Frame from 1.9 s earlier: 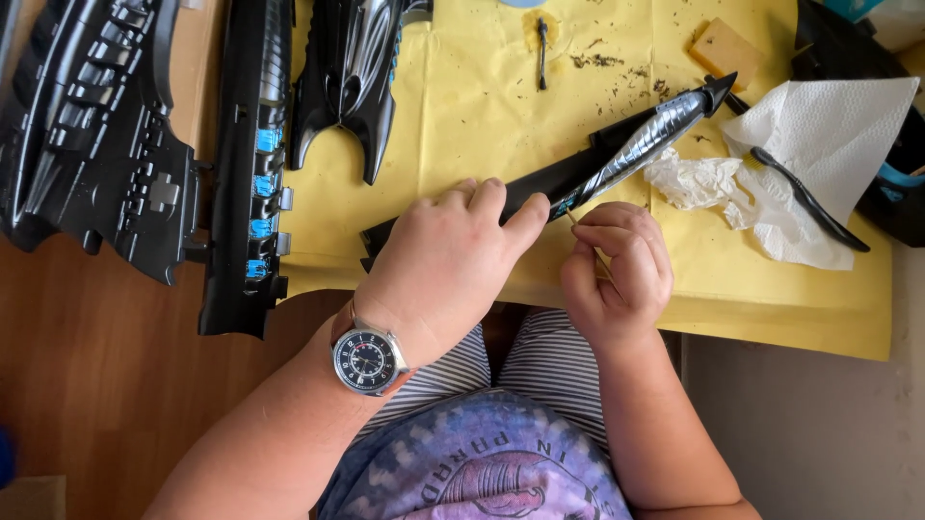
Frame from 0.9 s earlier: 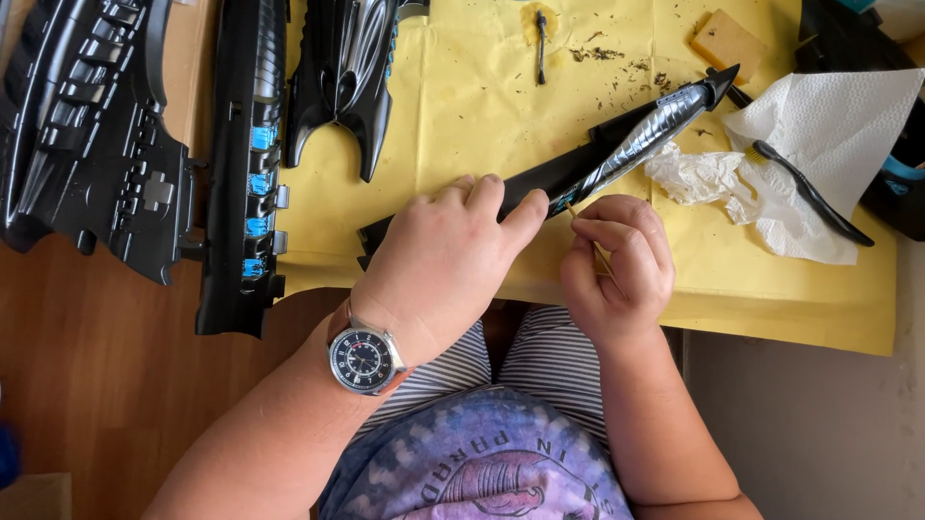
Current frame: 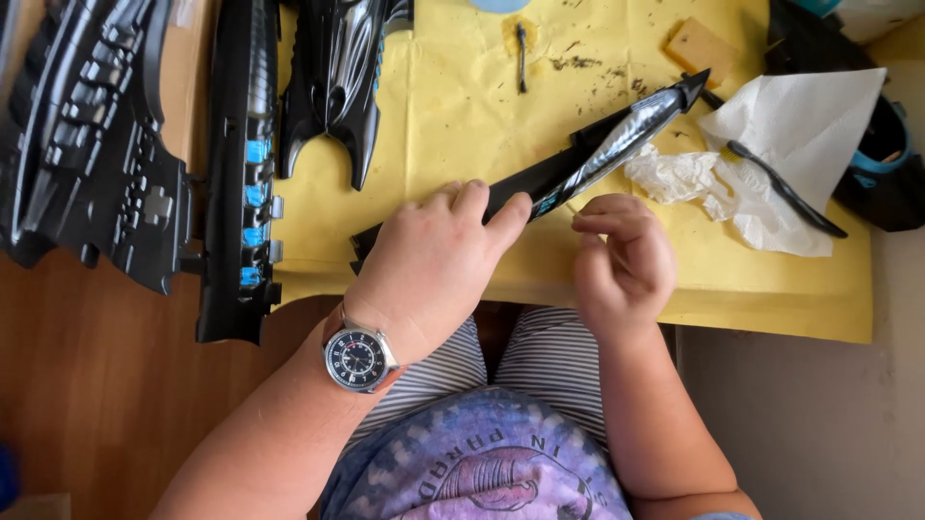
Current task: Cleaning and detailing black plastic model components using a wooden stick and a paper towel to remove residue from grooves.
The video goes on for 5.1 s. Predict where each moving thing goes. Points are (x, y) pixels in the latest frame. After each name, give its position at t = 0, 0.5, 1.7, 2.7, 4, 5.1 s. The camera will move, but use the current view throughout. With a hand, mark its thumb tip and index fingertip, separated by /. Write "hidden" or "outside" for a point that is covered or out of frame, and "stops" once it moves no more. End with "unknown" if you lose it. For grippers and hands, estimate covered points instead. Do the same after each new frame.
long curved black model part with blue details: (549, 179) (531, 164) (562, 157) (562, 157) (534, 142) (565, 143)
thin wooden stick: (582, 221) (691, 218) (689, 221) (718, 212) (688, 178) (688, 178)
black toothbrush: (785, 191) (785, 191) (785, 191) (785, 191) (779, 189) (669, 236)
small crumpled stained tissue: (676, 176) (676, 176) (694, 185) (728, 184) (672, 198) (672, 198)
left hand: (471, 233)/(517, 196) (459, 208)/(504, 150) (660, 212)/(677, 173) (706, 202)/(676, 207) (488, 213)/(473, 170) (534, 224)/(526, 175)
right hand: (599, 231)/(584, 233) (672, 204)/(676, 204) (678, 219)/(681, 211) (750, 206)/(738, 214) (795, 198)/(808, 188) (673, 242)/(682, 228)

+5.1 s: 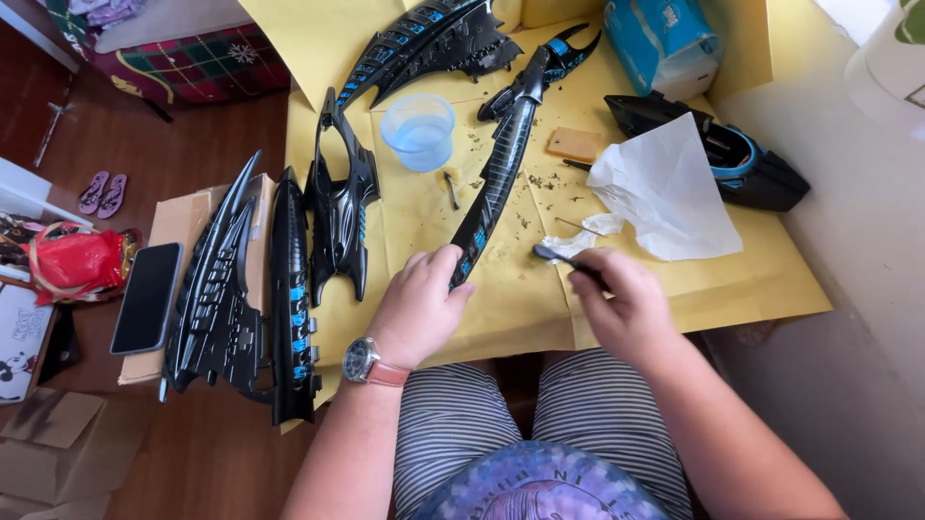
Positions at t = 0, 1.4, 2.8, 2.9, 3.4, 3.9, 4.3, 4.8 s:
long curved black model part with blue details: (474, 231) (522, 252) (523, 254) (523, 253) (523, 252) (525, 248) (518, 241) (513, 234)
black toothbrush: (590, 270) (593, 283) (590, 282) (584, 293) (582, 284) (575, 275) (590, 258) (569, 276)
left hand: (467, 286)/(459, 258) (513, 319)/(524, 284) (505, 330)/(519, 299) (503, 328)/(517, 296) (502, 330)/(512, 297) (498, 325)/(506, 289) (501, 321)/(502, 282) (501, 316)/(501, 279)
right hand: (578, 272)/(573, 260) (577, 276)/(571, 276) (576, 281)/(572, 279) (570, 291)/(565, 290) (567, 283)/(562, 277) (566, 275)/(563, 270) (581, 254)/(573, 247) (557, 278)/(554, 276)

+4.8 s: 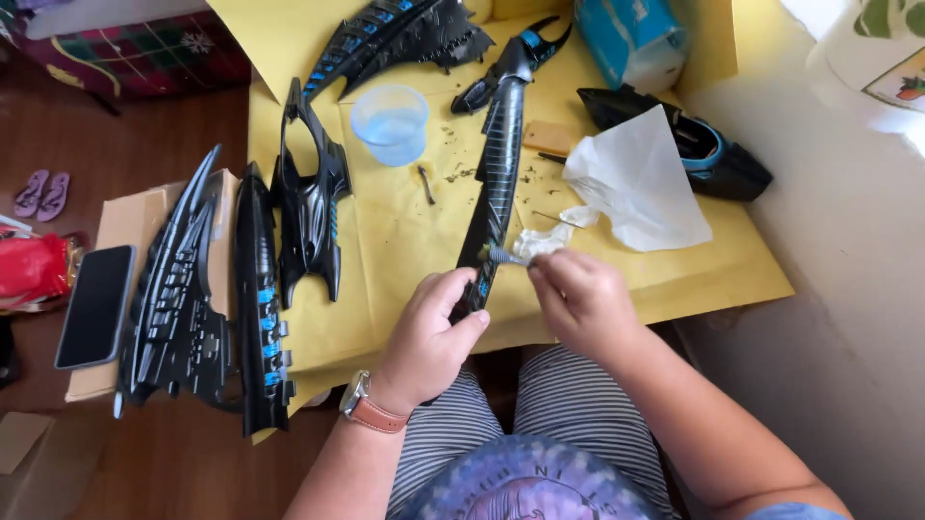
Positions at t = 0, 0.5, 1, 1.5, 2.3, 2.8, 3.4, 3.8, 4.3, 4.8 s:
long curved black model part with blue details: (488, 228) (481, 232) (441, 232) (428, 235) (427, 245) stops
black toothbrush: (546, 269) (553, 264) (628, 224) (682, 205) (692, 198) (609, 243) (605, 254) (603, 261) (663, 212) (663, 212)
white paper towel sheet: (636, 179) (636, 179) (636, 179) (636, 179) (678, 137) (529, 199) (559, 226) (523, 220) (571, 253) (585, 264)
left hand: (479, 312)/(479, 274) (478, 311)/(473, 271) (446, 302)/(436, 264) (421, 294)/(418, 258) (407, 300)/(408, 259) (563, 259)/(520, 174) (554, 231)/(543, 239) (496, 230)/(509, 220) (549, 259)/(569, 248) (418, 300)/(404, 254)
right hand: (535, 271)/(532, 269) (539, 268)/(535, 260) (625, 233)/(622, 220) (679, 213)/(679, 204) (679, 202)/(691, 222) (587, 252)/(576, 247) (564, 281)/(551, 265) (592, 257)/(571, 266) (637, 255)/(638, 186) (625, 264)/(592, 228)

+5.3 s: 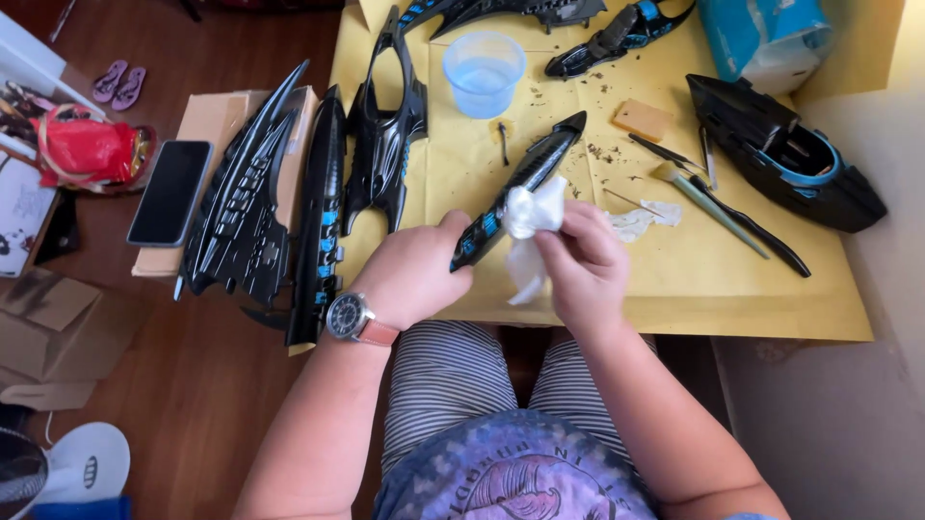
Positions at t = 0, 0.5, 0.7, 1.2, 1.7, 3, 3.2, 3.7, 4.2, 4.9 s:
white paper towel sheet: (532, 228) (492, 202) (488, 211) (490, 231) (542, 209) (484, 276) (513, 239) (496, 219) (496, 214) (499, 232)
right hand: (536, 232)/(549, 221) (492, 209)/(498, 211) (492, 220)/(496, 226) (497, 240)/(491, 243) (555, 209)/(554, 208) (500, 282)/(484, 265) (530, 245)/(517, 227) (508, 251)/(494, 219) (502, 246)/(496, 223) (506, 266)/(495, 237)

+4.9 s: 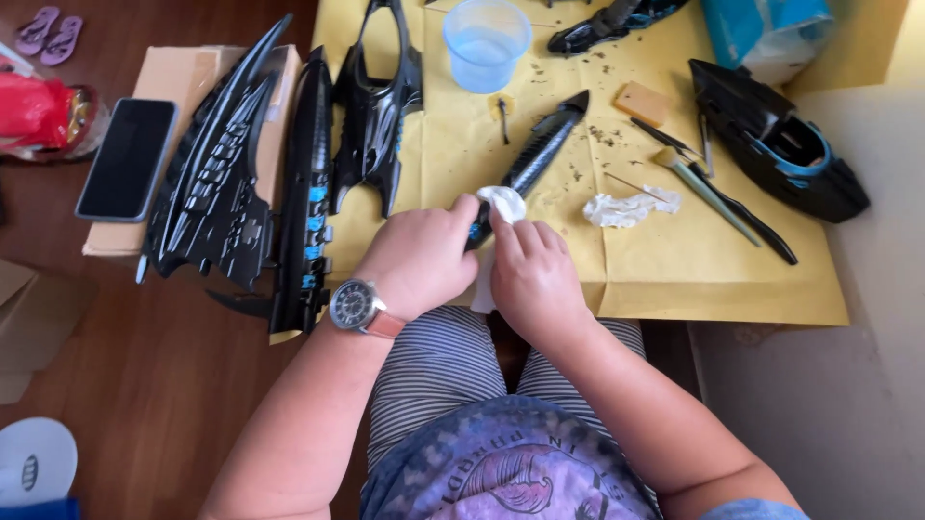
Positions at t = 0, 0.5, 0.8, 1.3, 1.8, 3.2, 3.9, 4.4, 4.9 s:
long curved black model part with blue details: (491, 207) (502, 209) (498, 211) (501, 209) (496, 208) (494, 195) (510, 194) (491, 175) (475, 141)
white paper towel sheet: (500, 212) (504, 192) (503, 259) (500, 209) (495, 246) (557, 273) (594, 268) (592, 255) (654, 178)
left hand: (475, 248)/(463, 228) (474, 254)/(467, 237) (476, 250)/(468, 233) (477, 253)/(465, 233) (477, 248)/(464, 230) (454, 238)/(462, 210) (467, 233)/(474, 204) (474, 240)/(459, 191) (476, 227)/(448, 192)
right hand: (506, 249)/(496, 218) (505, 227)/(502, 195) (513, 280)/(502, 239) (501, 245)/(495, 205) (502, 270)/(491, 231) (579, 269)/(559, 256) (614, 267)/(601, 253) (614, 258)/(602, 243) (671, 192)/(665, 168)

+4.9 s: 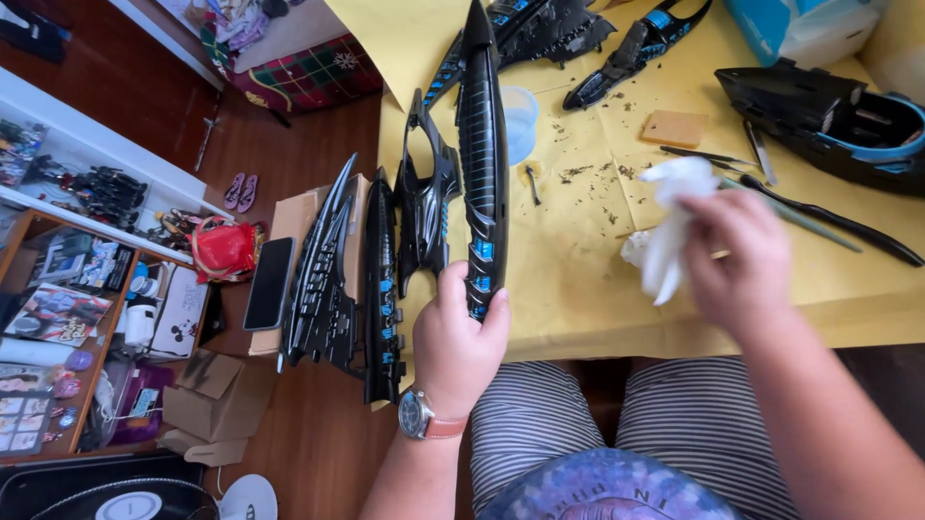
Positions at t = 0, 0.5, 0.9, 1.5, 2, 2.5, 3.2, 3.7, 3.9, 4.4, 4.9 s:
long curved black model part with blue details: (484, 224) (545, 252) (538, 240) (513, 211) (512, 220) (473, 264) (462, 291) (457, 286) (460, 277) (498, 282) (530, 289)
white paper towel sheet: (673, 214) (551, 259) (602, 256) (684, 200) stops
left hand: (500, 296)/(470, 271) (545, 321)/(526, 289) (536, 316)/(519, 287) (523, 290)/(513, 263) (476, 299)/(484, 269) (494, 285)/(477, 238) (526, 328)/(475, 283) (523, 323)/(468, 284) (515, 301)/(459, 263) (549, 312)/(506, 276) (567, 342)/(529, 298)
right hand: (700, 223)/(683, 201) (573, 279)/(547, 260) (636, 261)/(599, 241) (550, 339)/(568, 264) (556, 377)/(539, 278) (570, 395)/(527, 314) (568, 380)/(544, 322) (550, 384)/(529, 336) (557, 357)/(545, 304) (508, 388)/(486, 309) (540, 320)/(544, 246)

